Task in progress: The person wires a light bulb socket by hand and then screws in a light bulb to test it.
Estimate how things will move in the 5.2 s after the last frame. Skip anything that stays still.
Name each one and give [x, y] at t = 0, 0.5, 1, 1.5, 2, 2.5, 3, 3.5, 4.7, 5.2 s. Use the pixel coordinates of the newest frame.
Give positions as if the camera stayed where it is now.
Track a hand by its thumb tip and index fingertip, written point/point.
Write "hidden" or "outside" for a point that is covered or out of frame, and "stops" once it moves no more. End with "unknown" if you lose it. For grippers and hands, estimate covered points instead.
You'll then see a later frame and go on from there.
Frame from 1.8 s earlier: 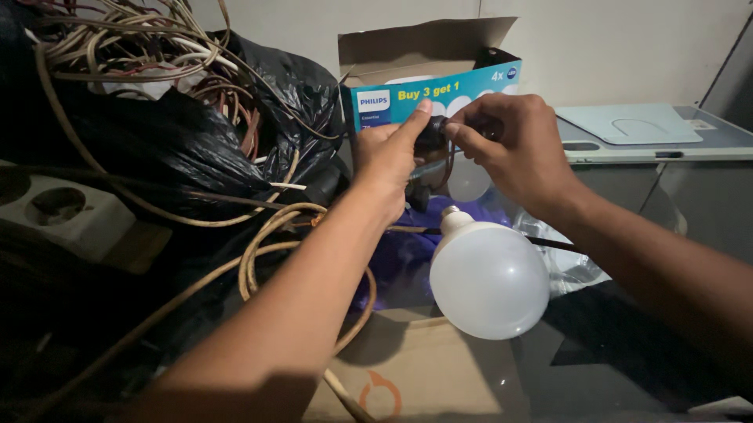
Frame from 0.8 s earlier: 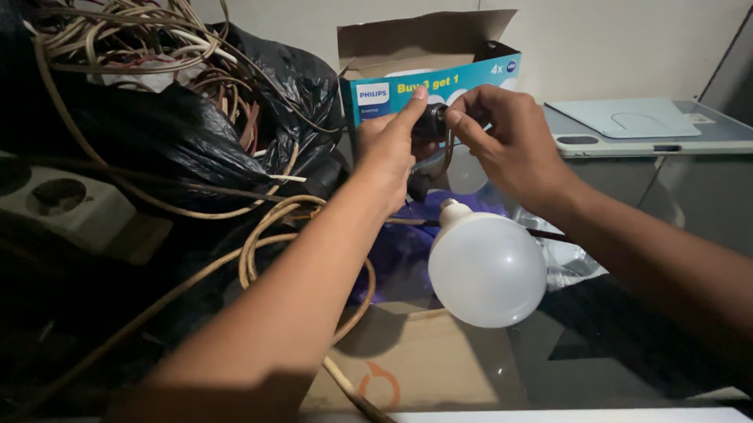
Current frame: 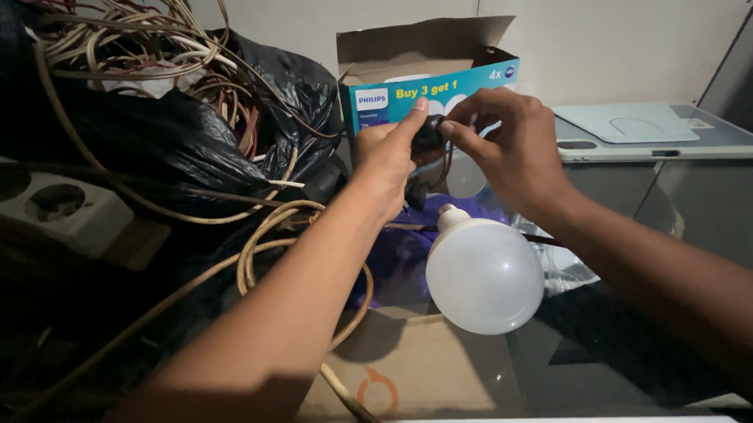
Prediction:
left hand: [422, 104]/[435, 121] [419, 105]/[427, 125] [423, 107]/[431, 123] [417, 105]/[425, 120] [420, 101]/[432, 137] [428, 103]/[434, 133] [418, 107]/[434, 132] [425, 112]/[435, 145] [416, 103]/[426, 124] [417, 110]/[430, 128]
right hand: [446, 129]/[452, 124] [439, 147]/[442, 133] [454, 140]/[453, 132] [446, 133]/[450, 131] [447, 131]/[448, 124] [448, 136]/[450, 131] [440, 150]/[445, 131] [448, 145]/[450, 130] [442, 134]/[443, 139] [435, 153]/[446, 139]

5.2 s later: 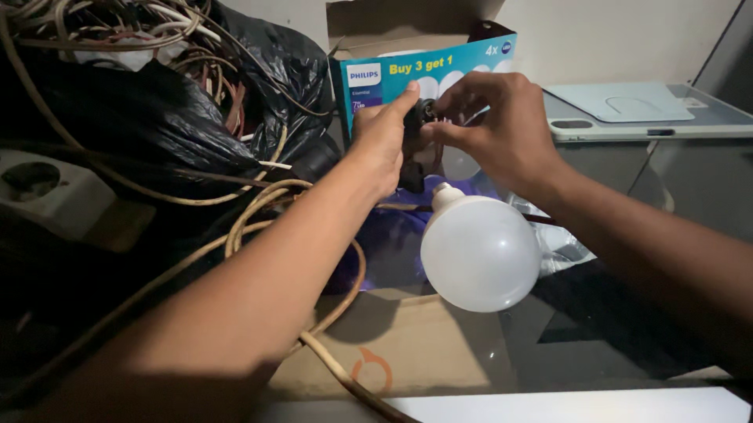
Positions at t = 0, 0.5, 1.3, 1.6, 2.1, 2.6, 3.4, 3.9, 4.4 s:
black light bulb socket: [420, 115] [421, 114] [424, 109] [424, 114] [423, 109] [424, 96] [426, 104] stops
brown electrical wire: [438, 153] [441, 146] stops
left hand: [413, 84]/[426, 104] [412, 83]/[422, 95] [415, 75]/[432, 104] [416, 78]/[433, 110] [414, 76]/[423, 97] [406, 69]/[425, 83] [416, 77]/[435, 98] stops
right hand: [432, 129]/[444, 115] [439, 116]/[444, 117] [440, 109]/[445, 110] [439, 114]/[445, 113] [441, 113]/[444, 113] [443, 105]/[443, 106] [442, 108]/[448, 110] [442, 111]/[445, 107] [439, 109]/[440, 97]

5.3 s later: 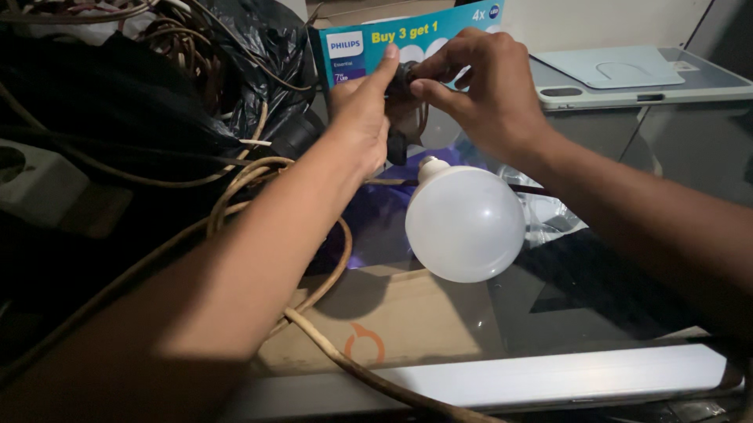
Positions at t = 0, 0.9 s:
right hand: [418, 87]/[421, 74] [412, 92]/[431, 58]

